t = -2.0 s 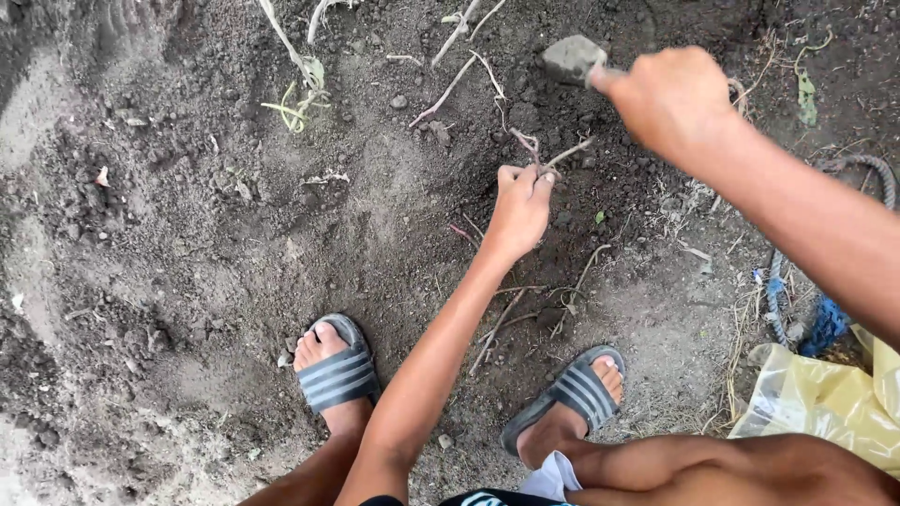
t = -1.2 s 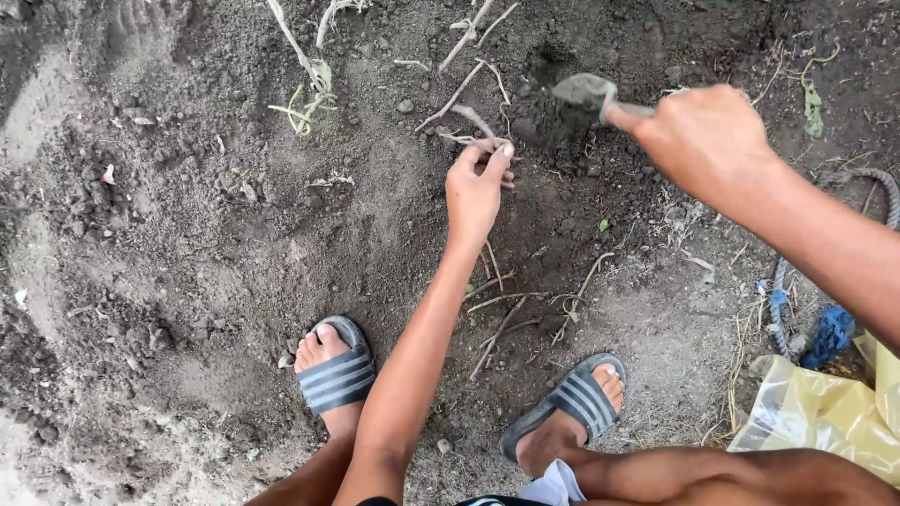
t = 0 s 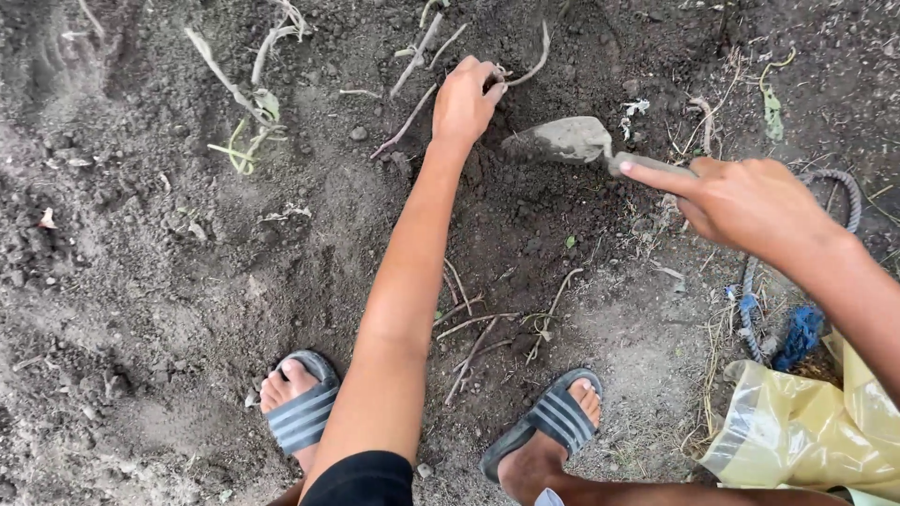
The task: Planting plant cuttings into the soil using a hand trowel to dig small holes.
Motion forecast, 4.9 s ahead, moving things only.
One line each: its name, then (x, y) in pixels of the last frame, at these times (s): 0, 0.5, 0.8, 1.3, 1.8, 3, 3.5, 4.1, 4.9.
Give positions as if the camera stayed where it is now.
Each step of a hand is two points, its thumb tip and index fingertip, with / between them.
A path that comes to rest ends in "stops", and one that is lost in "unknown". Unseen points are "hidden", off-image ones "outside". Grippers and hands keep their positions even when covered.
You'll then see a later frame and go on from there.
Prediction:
metal hand trowel: (588, 143) (582, 168) (580, 169) (531, 143) (540, 130) (577, 93) (552, 108) stops
bunch of pale curved cuttings: (517, 73) (547, 57) (534, 43) (495, 54) (482, 56) (491, 54) stops
left hand: (497, 85)/(492, 78) (525, 82)/(520, 66) (520, 69)/(510, 64) (499, 78)/(490, 88) (500, 76)/(484, 81) (521, 97)/(494, 45) (525, 121)/(490, 51) (524, 131)/(495, 60) (522, 137)/(492, 65)
right hand: (689, 194)/(626, 161) (680, 205)/(614, 183) (673, 209)/(604, 185) (636, 183)/(557, 161) (627, 184)/(564, 152) (625, 160)/(605, 109) (612, 173)/(587, 116) (602, 192)/(583, 127) (608, 184)/(585, 132)

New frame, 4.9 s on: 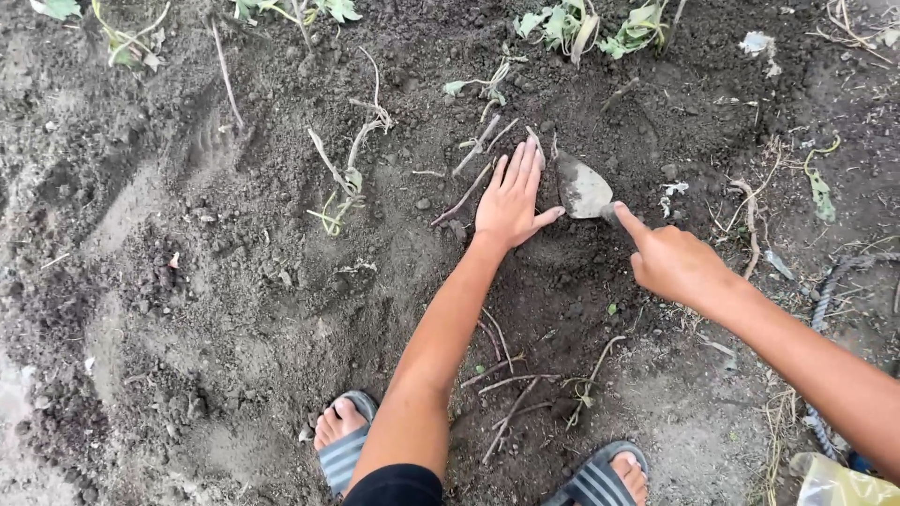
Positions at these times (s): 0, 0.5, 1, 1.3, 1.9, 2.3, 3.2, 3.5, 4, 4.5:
metal hand trowel: (591, 195) (594, 202) (595, 208) (596, 209) (614, 242) (650, 295) (648, 287) (555, 279) (516, 291) (476, 291)
pair of thin stem cuttings: (495, 337) (495, 337) (495, 337) (495, 337) (495, 337) (495, 337) (484, 337) (468, 281) (397, 250) (413, 258)
left hand: (564, 214)/(539, 153) (564, 215)/(538, 156) (569, 224)/(538, 173) (572, 225)/(539, 178) (473, 350)/(478, 340) (482, 347)/(513, 346) (449, 324)/(462, 328) (456, 296)/(455, 301) (420, 259)/(404, 269) (425, 258)/(425, 266)
right hand: (643, 260)/(621, 213) (639, 272)/(619, 224) (643, 273)/(622, 229) (646, 274)/(624, 227) (683, 313)/(658, 256) (695, 387)/(686, 324) (720, 358)/(685, 296) (634, 331)/(580, 280) (608, 325)/(550, 300) (560, 314)/(495, 296)

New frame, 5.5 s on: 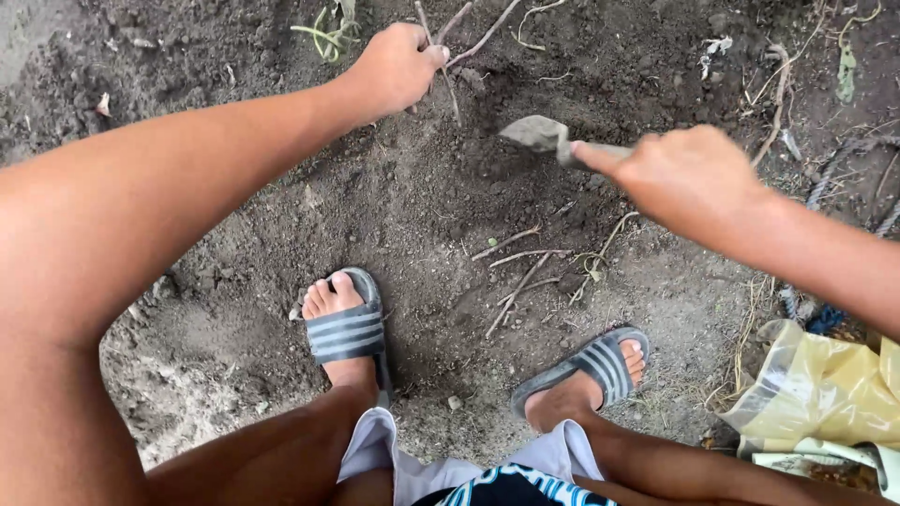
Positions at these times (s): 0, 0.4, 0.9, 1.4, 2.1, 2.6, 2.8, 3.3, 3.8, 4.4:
metal hand trowel: (554, 141) (582, 76) (652, 129) (644, 129) (634, 126) (615, 104) (617, 91) (595, 94) (597, 86) (614, 85)
pair of thin stem cuttings: (440, 53) (404, 96) (500, 69) (538, 116) (517, 82) (516, 78) (514, 79) (523, 92) (524, 105) (535, 103)
left hand: (443, 51)/(437, 73) (408, 118)/(406, 127) (505, 84)/(499, 70) (526, 114)/(525, 109) (514, 99)/(505, 101) (514, 94)/(504, 90) (513, 95)/(499, 101) (515, 101)/(507, 107) (513, 106)/(512, 107) (523, 116)/(517, 70)
right hand: (681, 159)/(583, 141) (676, 102)/(604, 87) (786, 193)/(692, 146) (721, 180)/(721, 145) (695, 182)/(658, 145) (647, 150)/(679, 147) (680, 143)/(642, 109) (667, 173)/(605, 126) (666, 150)/(607, 110) (679, 158)/(632, 109)

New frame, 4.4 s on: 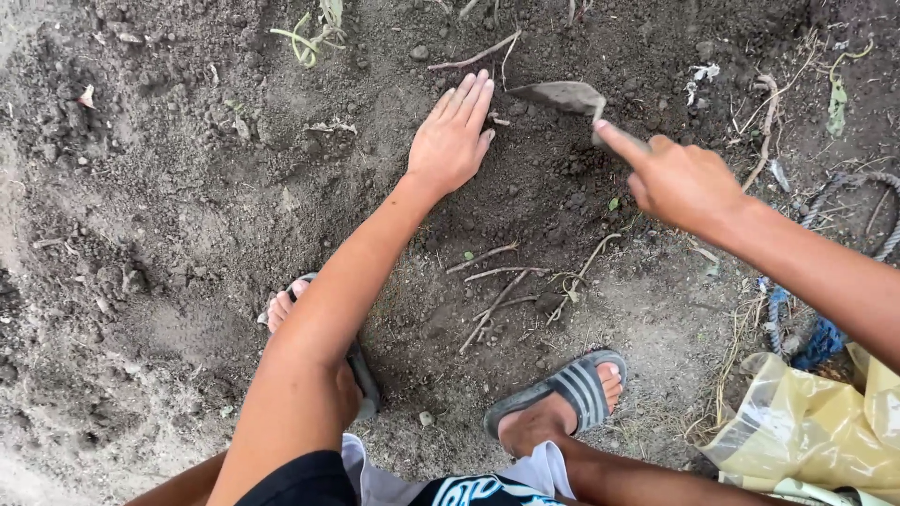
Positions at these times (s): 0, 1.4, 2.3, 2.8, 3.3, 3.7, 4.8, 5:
metal hand trowel: (579, 103) (577, 146) (567, 175) (571, 135) (595, 121) (589, 117) (599, 122) (668, 108)
long purplish stem cuttings: (475, 55) (475, 55) (532, 43) (492, 100) (488, 107) (444, 134) (428, 215) (421, 221)
left hand: (495, 130)/(491, 83) (521, 144)/(483, 83) (503, 47)/(522, 55) (490, 150)/(482, 108) (495, 133)/(481, 118) (457, 171)/(434, 148) (440, 212)/(431, 183) (438, 208)/(400, 173)
right hand: (643, 179)/(597, 128) (658, 195)/(615, 153) (649, 226)/(597, 184) (647, 187)/(602, 150) (678, 191)/(636, 136) (652, 183)/(619, 130) (662, 170)/(625, 119) (745, 169)/(711, 143)

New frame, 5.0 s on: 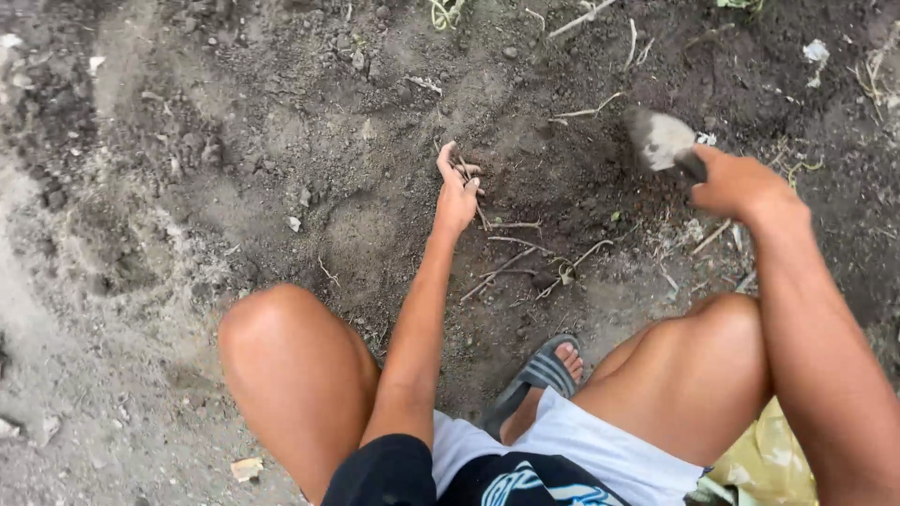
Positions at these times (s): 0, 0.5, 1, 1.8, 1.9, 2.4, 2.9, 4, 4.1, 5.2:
metal hand trowel: (667, 143) (508, 130) (484, 185) (472, 181) (483, 143) (453, 199) (469, 156) (489, 172) (487, 141) (468, 175)
long purplish stem cuttings: (467, 180) (397, 146) (389, 181) (367, 170) (373, 180) (378, 191) (359, 188) (374, 204) (378, 206) (382, 199)
left hand: (473, 181)/(452, 144) (408, 162)/(392, 147) (369, 172)/(394, 159) (366, 189)/(374, 175) (365, 195)/(380, 180) (381, 186)/(381, 190) (381, 199)/(384, 187) (391, 203)/(399, 197) (397, 205)/(403, 195) (401, 201)/(406, 192)
right hand: (704, 193)/(687, 176) (569, 182)/(528, 138) (522, 230)/(508, 203) (527, 210)/(492, 190) (530, 184)/(518, 158) (512, 237)/(469, 215) (509, 183)/(488, 166) (535, 228)/(513, 181) (557, 194)/(509, 157) (512, 205)/(494, 195)

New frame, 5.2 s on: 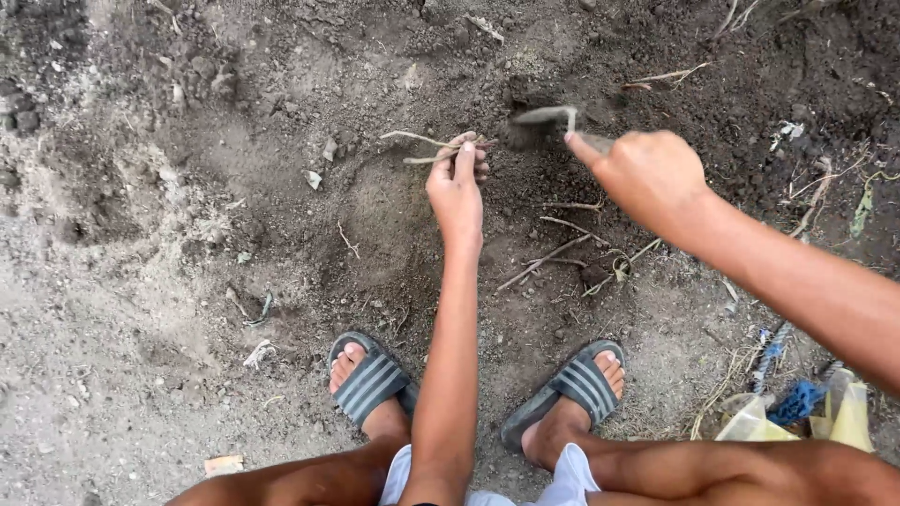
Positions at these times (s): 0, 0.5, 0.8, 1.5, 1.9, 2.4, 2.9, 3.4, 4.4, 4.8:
metal hand trowel: (560, 121) (597, 144) (579, 183) (569, 221) (569, 229) (569, 230) (570, 229) (568, 230) stops
long purplish stem cuttings: (440, 146) (503, 72) (487, 65) (488, 61) (485, 65) (401, 30) (471, 55) (506, 96) (426, 67) (428, 57)
left hand: (467, 148)/(473, 139) (523, 95)/(513, 101) (516, 95)/(505, 77) (496, 62)/(492, 72) (489, 61)/(498, 74) (405, 36)/(407, 10) (533, 89)/(492, 90) (517, 104)/(523, 142) (427, 86)/(430, 68) (461, 59)/(426, 67)
right hand: (613, 162)/(588, 150) (694, 192)/(619, 152) (647, 235)/(603, 200) (668, 246)/(585, 239) (671, 255)/(590, 239) (667, 260)/(585, 245) (673, 257)/(587, 242) (667, 258)/(586, 240) (660, 256)/(576, 241) (655, 263)/(574, 246)

